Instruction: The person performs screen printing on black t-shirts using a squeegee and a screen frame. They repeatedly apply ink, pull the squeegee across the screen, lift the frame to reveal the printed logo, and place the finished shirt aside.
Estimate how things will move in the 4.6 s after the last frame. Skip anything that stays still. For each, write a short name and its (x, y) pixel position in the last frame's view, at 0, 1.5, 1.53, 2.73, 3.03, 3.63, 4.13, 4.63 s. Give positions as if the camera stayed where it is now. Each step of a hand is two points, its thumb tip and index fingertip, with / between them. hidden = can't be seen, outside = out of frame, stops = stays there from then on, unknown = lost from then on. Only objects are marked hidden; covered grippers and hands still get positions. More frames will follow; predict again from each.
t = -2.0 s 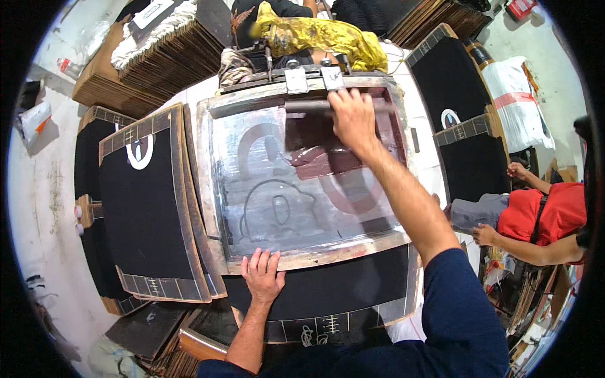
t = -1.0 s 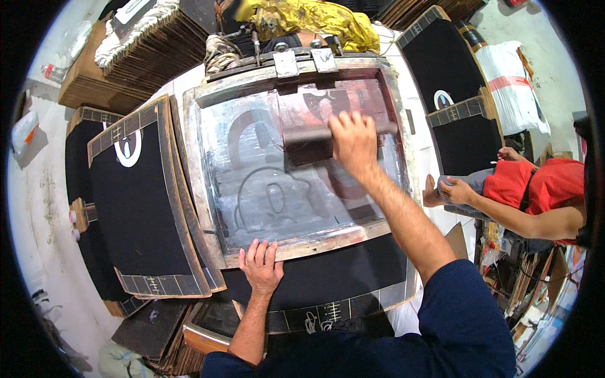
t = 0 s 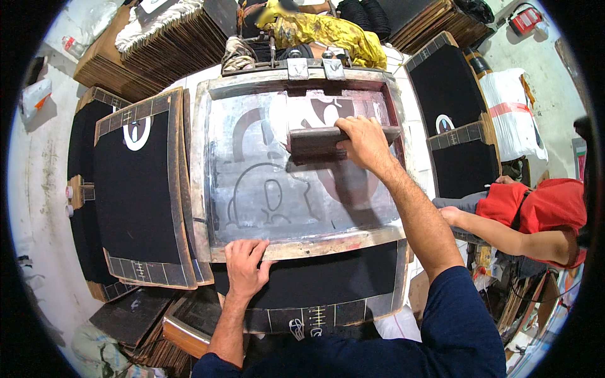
wooden screen printing frame: (302, 165) outside outside (296, 13) (302, 13) (313, 15) (310, 13) outside
board with black t-shirt: (144, 192) (144, 192) (144, 192) (144, 192) (200, 210) (270, 203) (301, 200) (301, 201)
left hand: (271, 260)/(267, 242) (210, 266)/(194, 254) (212, 268)/(194, 256) (200, 257)/(195, 227) (309, 266)/(313, 240) (204, 292)/(201, 297) (233, 273)/(215, 269) (233, 275)/(211, 274)
right hand: (342, 144)/(339, 126) outside outside outside outside outside outside unknown

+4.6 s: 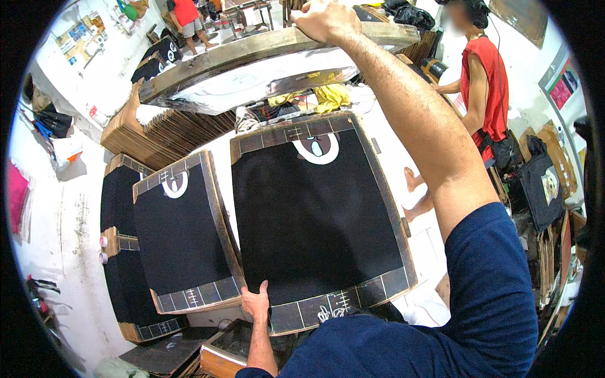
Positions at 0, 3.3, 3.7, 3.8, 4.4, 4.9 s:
wooden screen printing frame: (279, 71) hidden (252, 82) (254, 82) (307, 181) (305, 185)
board with black t-shirt: (314, 222) (315, 210) (313, 211) (324, 262) stops
left hand: (266, 281)/(247, 287) (397, 234)/(397, 214) (397, 233)/(394, 211) (380, 216)/(371, 196) (276, 247)/(289, 255) (293, 259)/(288, 245)

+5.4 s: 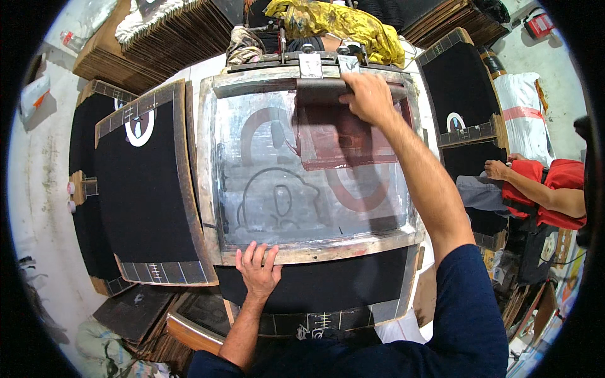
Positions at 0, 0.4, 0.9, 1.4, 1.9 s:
dark ink-stained squeegee: (350, 90) (354, 112) (355, 147) (354, 142) (358, 153)
right hand: (347, 102)/(346, 86) (353, 115)/(348, 106) (352, 144)/(349, 132) (352, 142)/(348, 130) (358, 151)/(353, 142)

